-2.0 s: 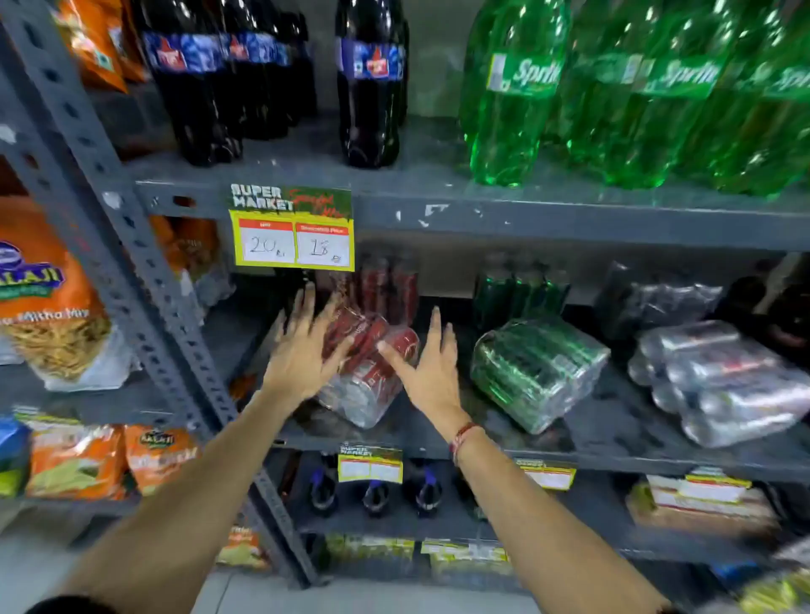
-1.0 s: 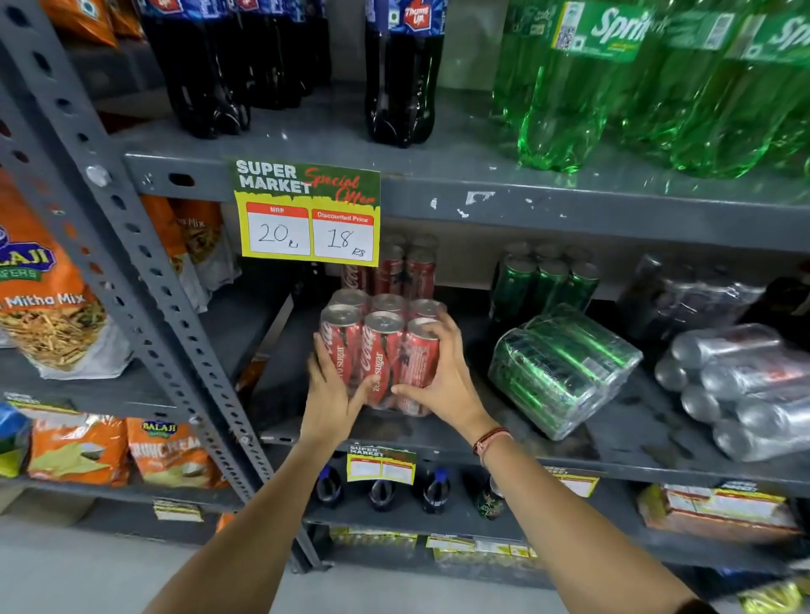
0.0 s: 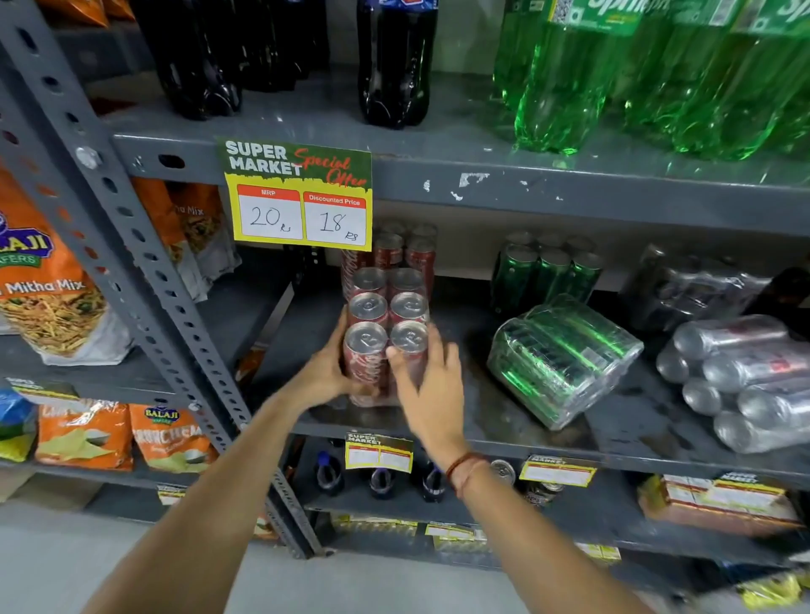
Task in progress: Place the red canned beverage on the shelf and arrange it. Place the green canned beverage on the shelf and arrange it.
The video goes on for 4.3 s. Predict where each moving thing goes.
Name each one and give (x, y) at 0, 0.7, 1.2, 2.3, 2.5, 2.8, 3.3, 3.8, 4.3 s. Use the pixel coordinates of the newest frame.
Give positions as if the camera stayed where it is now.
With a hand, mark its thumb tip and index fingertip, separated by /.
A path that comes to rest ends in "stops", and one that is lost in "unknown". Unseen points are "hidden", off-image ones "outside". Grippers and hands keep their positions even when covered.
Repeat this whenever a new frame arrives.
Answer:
red Coca-Cola can six-pack: (386, 335) (383, 332) (376, 333) (369, 333) stops
green can six-pack: (562, 360) (562, 360) (562, 360) (569, 358) (574, 360) (591, 352) stops
left hand: (385, 393)/(356, 307) (430, 372)/(360, 314) (351, 365)/(358, 293) (606, 365)/(504, 319) (599, 373)/(507, 315) (583, 402)/(534, 303) (594, 415)/(525, 346) (599, 341)/(533, 297) (603, 367)/(536, 326)
right hand: (392, 351)/(426, 324) (401, 322)/(416, 284) (393, 355)/(426, 311) (575, 340)/(574, 314) (581, 345)/(593, 307) (586, 374)/(655, 332) (647, 364)/(662, 332) (644, 357)/(634, 335) (614, 328)/(627, 302)

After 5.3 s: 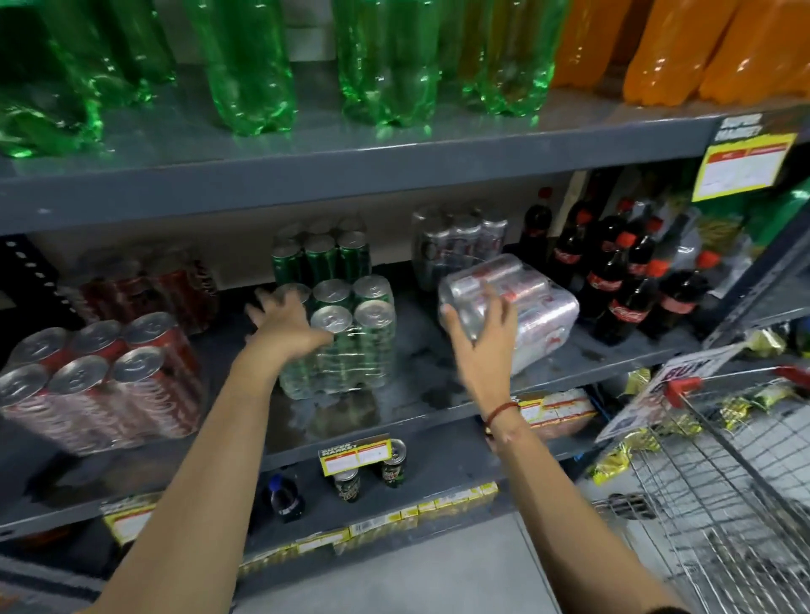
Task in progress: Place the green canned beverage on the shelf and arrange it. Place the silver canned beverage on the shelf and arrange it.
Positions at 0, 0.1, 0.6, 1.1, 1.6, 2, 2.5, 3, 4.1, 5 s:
silver Diet Coke can six-pack: (511, 311) (508, 314) (502, 319) (498, 316) (493, 317) (494, 310) (494, 303) (488, 303) (509, 331) (520, 329)
left hand: (331, 335)/(292, 282) (397, 291)/(361, 239) (514, 293)/(488, 258) (499, 316)/(454, 273) (489, 339)/(437, 294) (566, 345)/(485, 278) (458, 328)/(461, 257) (502, 337)/(457, 270) (510, 359)/(477, 286) (439, 357)/(410, 267)
right hand: (448, 305)/(482, 283) (509, 300)/(552, 288) (525, 301)/(558, 302) (518, 317)/(547, 279) (519, 330)/(545, 284) (534, 300)/(540, 279) (488, 319)/(506, 292) (512, 321)/(531, 264) (544, 356)/(549, 284) (495, 323)/(521, 260)

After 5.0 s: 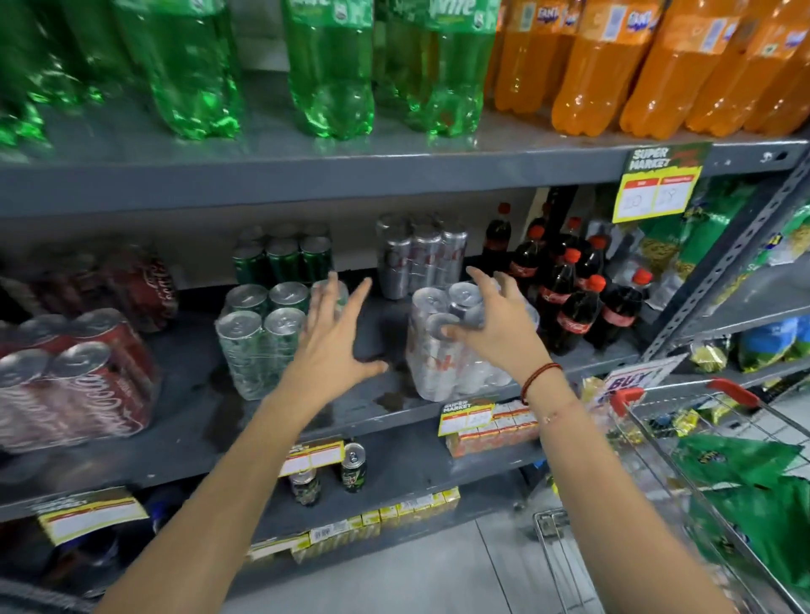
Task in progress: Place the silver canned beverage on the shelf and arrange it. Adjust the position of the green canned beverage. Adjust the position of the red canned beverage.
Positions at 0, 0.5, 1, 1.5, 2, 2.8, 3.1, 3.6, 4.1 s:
red Coca-Cola can six-pack: (73, 380) (73, 380) (73, 380) (73, 380) (73, 380) (101, 372) (115, 373) (113, 391) (107, 400)
green can six-pack: (278, 335) (290, 337) (289, 365) (291, 369) (291, 370) (302, 367) stops
left hand: (387, 359)/(362, 273) (285, 366)/(252, 300) (270, 407)/(243, 325) (263, 413)/(245, 326) (263, 413)/(243, 327) outside outside outside outside
right hand: (443, 329)/(470, 270) (290, 364)/(314, 289) (303, 393)/(317, 313) (300, 399)/(320, 316) (302, 397)/(318, 316) (47, 405)/(93, 308) (19, 412)/(88, 324) (14, 439)/(76, 345) outside/(64, 355)

